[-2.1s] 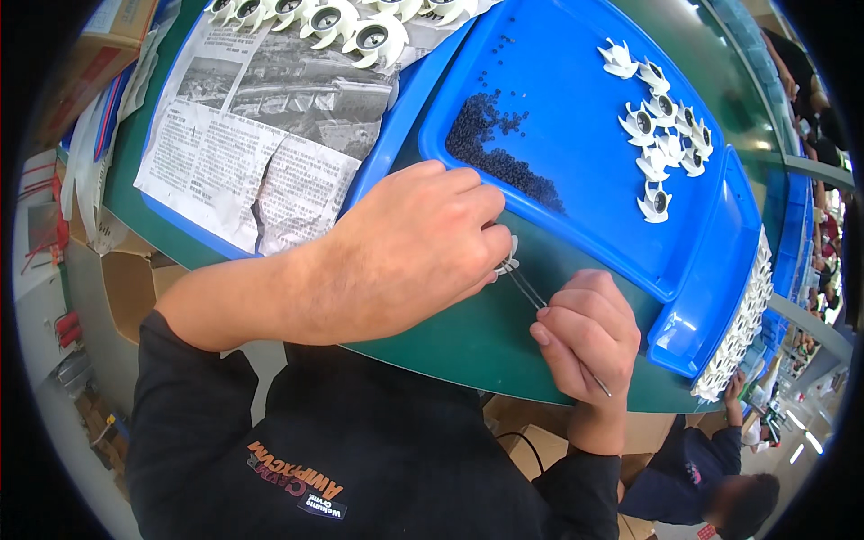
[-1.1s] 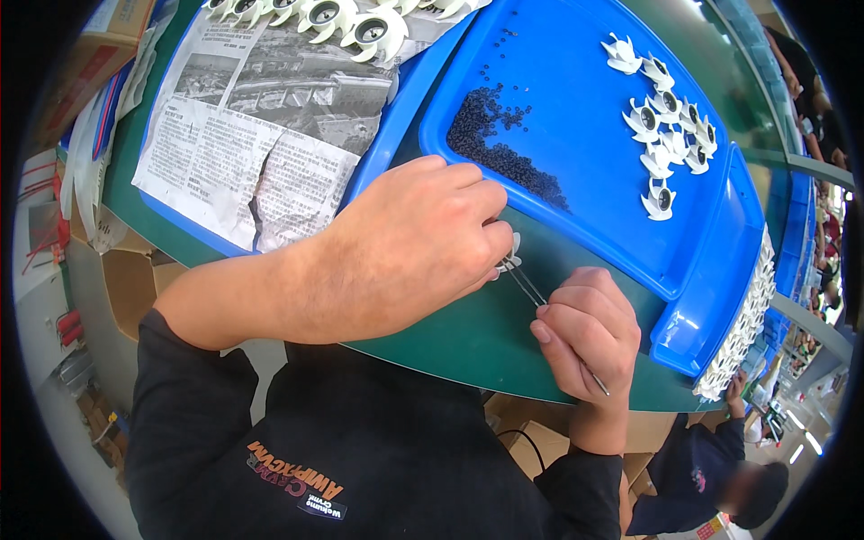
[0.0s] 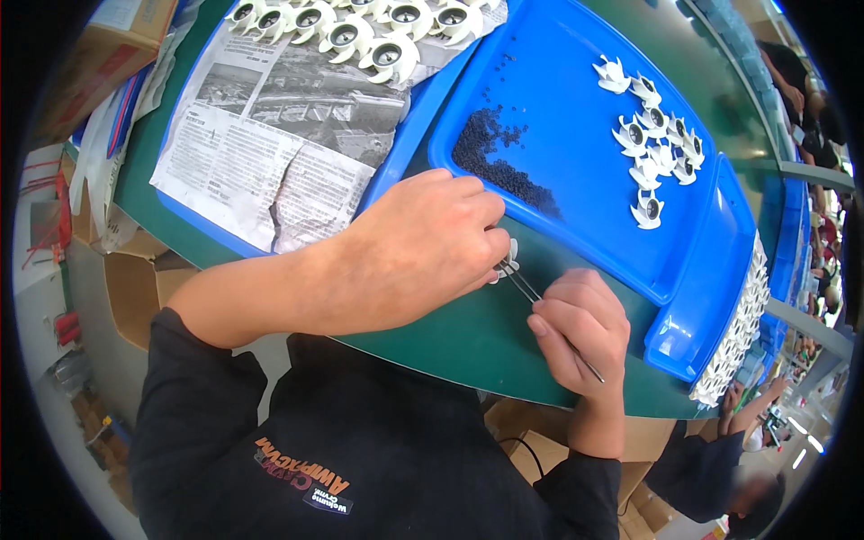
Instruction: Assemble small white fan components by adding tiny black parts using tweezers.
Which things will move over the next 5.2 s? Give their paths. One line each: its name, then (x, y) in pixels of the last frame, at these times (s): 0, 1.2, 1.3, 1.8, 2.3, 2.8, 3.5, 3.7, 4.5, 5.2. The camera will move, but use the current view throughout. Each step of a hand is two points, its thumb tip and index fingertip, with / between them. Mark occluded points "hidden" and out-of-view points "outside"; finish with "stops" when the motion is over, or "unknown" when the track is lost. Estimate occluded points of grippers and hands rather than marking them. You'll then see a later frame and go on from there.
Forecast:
metal tweezers: (551, 317) (591, 319) (592, 317) (590, 316) (588, 316) (588, 314) (584, 311) (585, 309) stops
white plastic fan impeller: (502, 261) (472, 72) (473, 69) (482, 46) (486, 58) (440, 77) (429, 72) (425, 74) (430, 63) (430, 63)
left hand: (478, 276)/(489, 247) (466, 93)/(454, 60) (465, 88)/(447, 58) (478, 61)/(459, 27) (477, 66)/(459, 34) (425, 91)/(436, 57) (382, 71)/(418, 46) (390, 89)/(428, 58) outside (397, 11)/outside
right hand: (522, 316)/(535, 310) (571, 315)/(581, 314) (572, 313)/(581, 313) (569, 309)/(579, 311) (565, 310)/(579, 310) (566, 309)/(578, 311) (563, 303)/(573, 308) (563, 304)/(575, 307) stops

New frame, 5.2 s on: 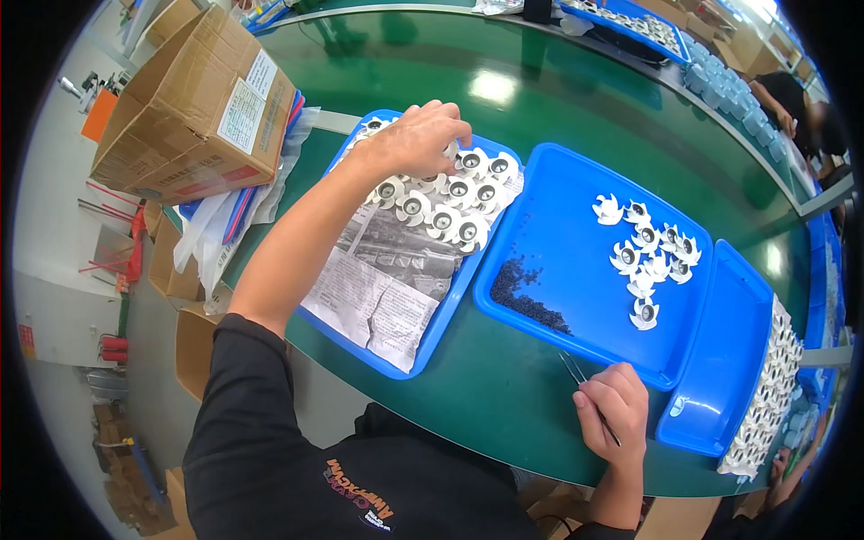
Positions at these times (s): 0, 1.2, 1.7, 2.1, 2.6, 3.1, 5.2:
metal tweezers: (591, 394) (624, 376) (604, 362) (604, 364) (569, 404) (554, 403) (553, 405)
white plastic fan impeller: (625, 256) hidden (574, 302) (521, 374) (521, 360) stops
left hand: (449, 173)/(461, 147) (615, 274)/(624, 247) (543, 309)/(568, 290) (493, 391)/(520, 367) (501, 374)/(516, 353) stops
right hand: (574, 395)/(582, 394) (606, 365)/(611, 368) (590, 357)/(598, 358) (589, 356)/(595, 357) (550, 407)/(560, 399) (533, 406)/(540, 398) (532, 409)/(540, 399)

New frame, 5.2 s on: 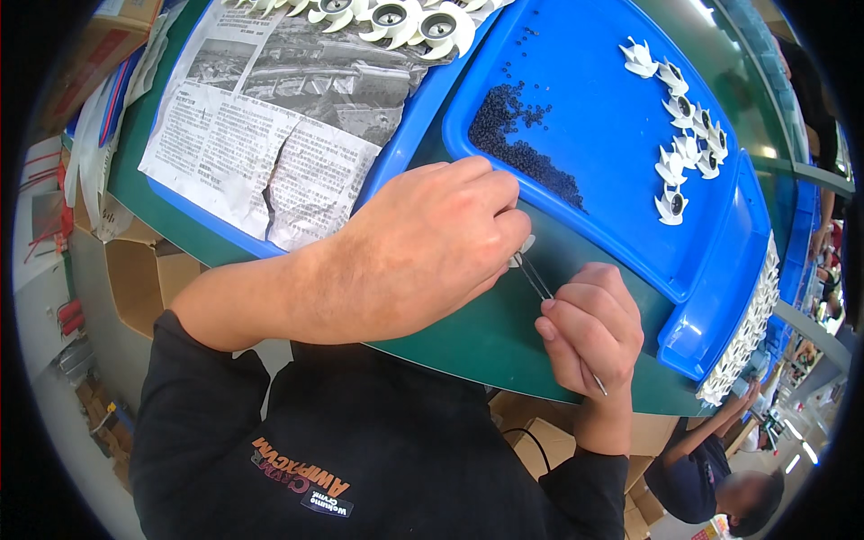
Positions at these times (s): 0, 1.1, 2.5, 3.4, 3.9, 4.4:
metal tweezers: (560, 319) (557, 316) (625, 321) (635, 265) (623, 257) (625, 262)
white plastic fan impeller: (517, 246) (518, 247) (223, 25) (212, 22) stops
white plastic fan impeller: (639, 58) (639, 58) (639, 58) (596, 150) (538, 250) (481, 321)
left hand: (484, 263)/(509, 229) (485, 265)/(511, 232) (227, 35)/(208, 24) (620, 63)/(629, 45) (503, 268)/(562, 242) (461, 369)/(491, 349)
right hand: (526, 318)/(545, 311) (526, 314)/(542, 307) (607, 311)/(620, 310) (614, 247)/(621, 251) (603, 242)/(611, 247) (605, 244)/(612, 246)

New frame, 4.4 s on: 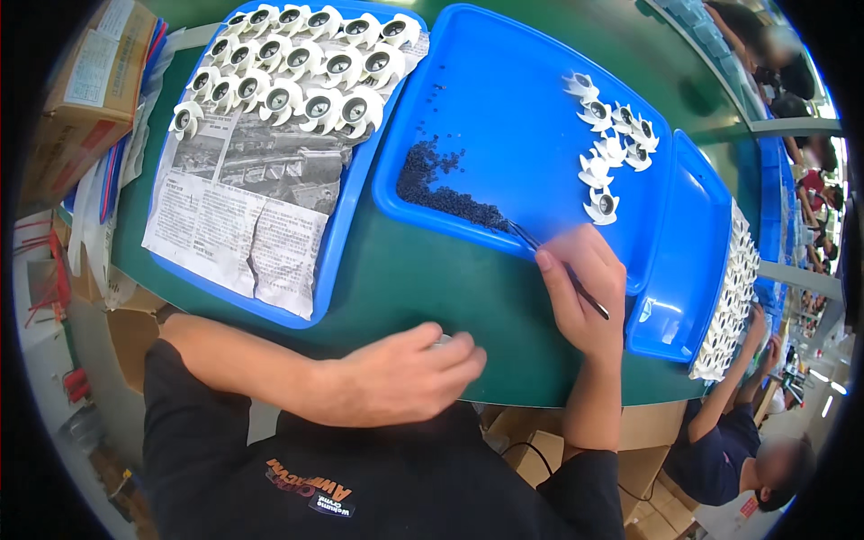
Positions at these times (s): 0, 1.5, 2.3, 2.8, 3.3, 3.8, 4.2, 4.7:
metal tweezers: (559, 267) (496, 328) (493, 327) (490, 324) (492, 324) (495, 326) (487, 325) (546, 321)
white plastic fan impeller: (444, 344) (441, 272) (440, 271) (440, 271) (440, 271) (440, 273) (434, 271) (227, 136)
left hand: (436, 388)/(458, 367) (411, 294)/(421, 266) unknown
right hand: (538, 256)/(544, 256) (468, 331)/(474, 321) (464, 331)/(473, 321) (464, 326)/(471, 317) (466, 328)/(470, 317) (467, 325)/(473, 318) (463, 327)/(467, 319) (530, 321)/(535, 315)

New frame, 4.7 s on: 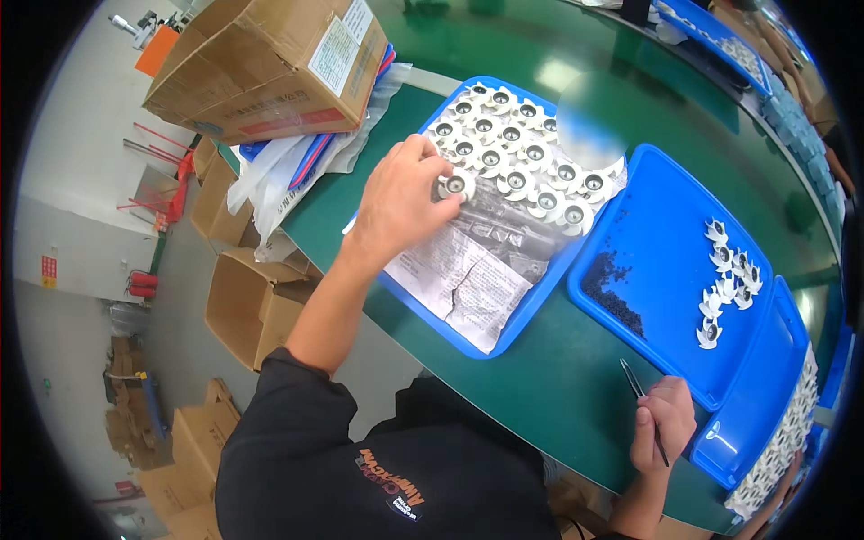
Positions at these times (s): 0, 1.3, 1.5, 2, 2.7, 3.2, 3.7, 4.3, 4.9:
metal tweezers: (647, 410) (725, 388) (722, 382) (697, 399) (665, 372) (666, 379) (618, 410) stops
white plastic fan impeller: (717, 232) hidden hidden (696, 269) (598, 357) stops
left hand: (452, 195)/(444, 176) (758, 279)/(756, 277) (697, 239)/(697, 234) (681, 263)/(705, 242) (559, 380)/(588, 362) (567, 369)/(594, 349) stops
right hand: (636, 407)/(641, 404) (727, 362)/(722, 368) (722, 353)/(718, 359) (689, 370)/(690, 374) (653, 358)/(655, 359) (654, 368)/(658, 368) (596, 410)/(607, 398) unknown

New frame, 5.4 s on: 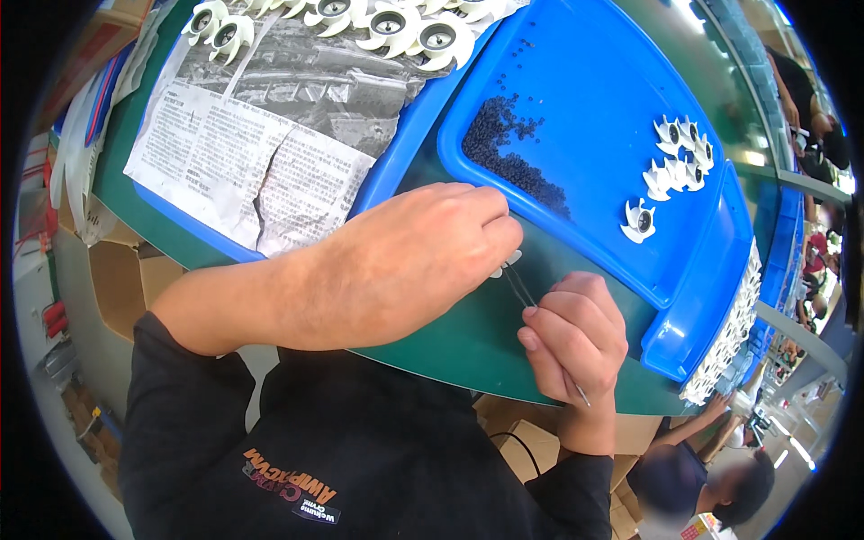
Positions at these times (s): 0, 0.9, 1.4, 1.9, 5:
white plastic fan impeller: (504, 261) (506, 261) (505, 260) (503, 258) (245, 57)
left hand: (472, 275)/(498, 242) (476, 274)/(500, 245) (474, 276)/(498, 245) (472, 271)/(498, 241) (372, 431)/(412, 412)
right hand: (508, 328)/(525, 319) (514, 329)/(531, 320) (508, 324)/(526, 316) (507, 318)/(522, 307) outside

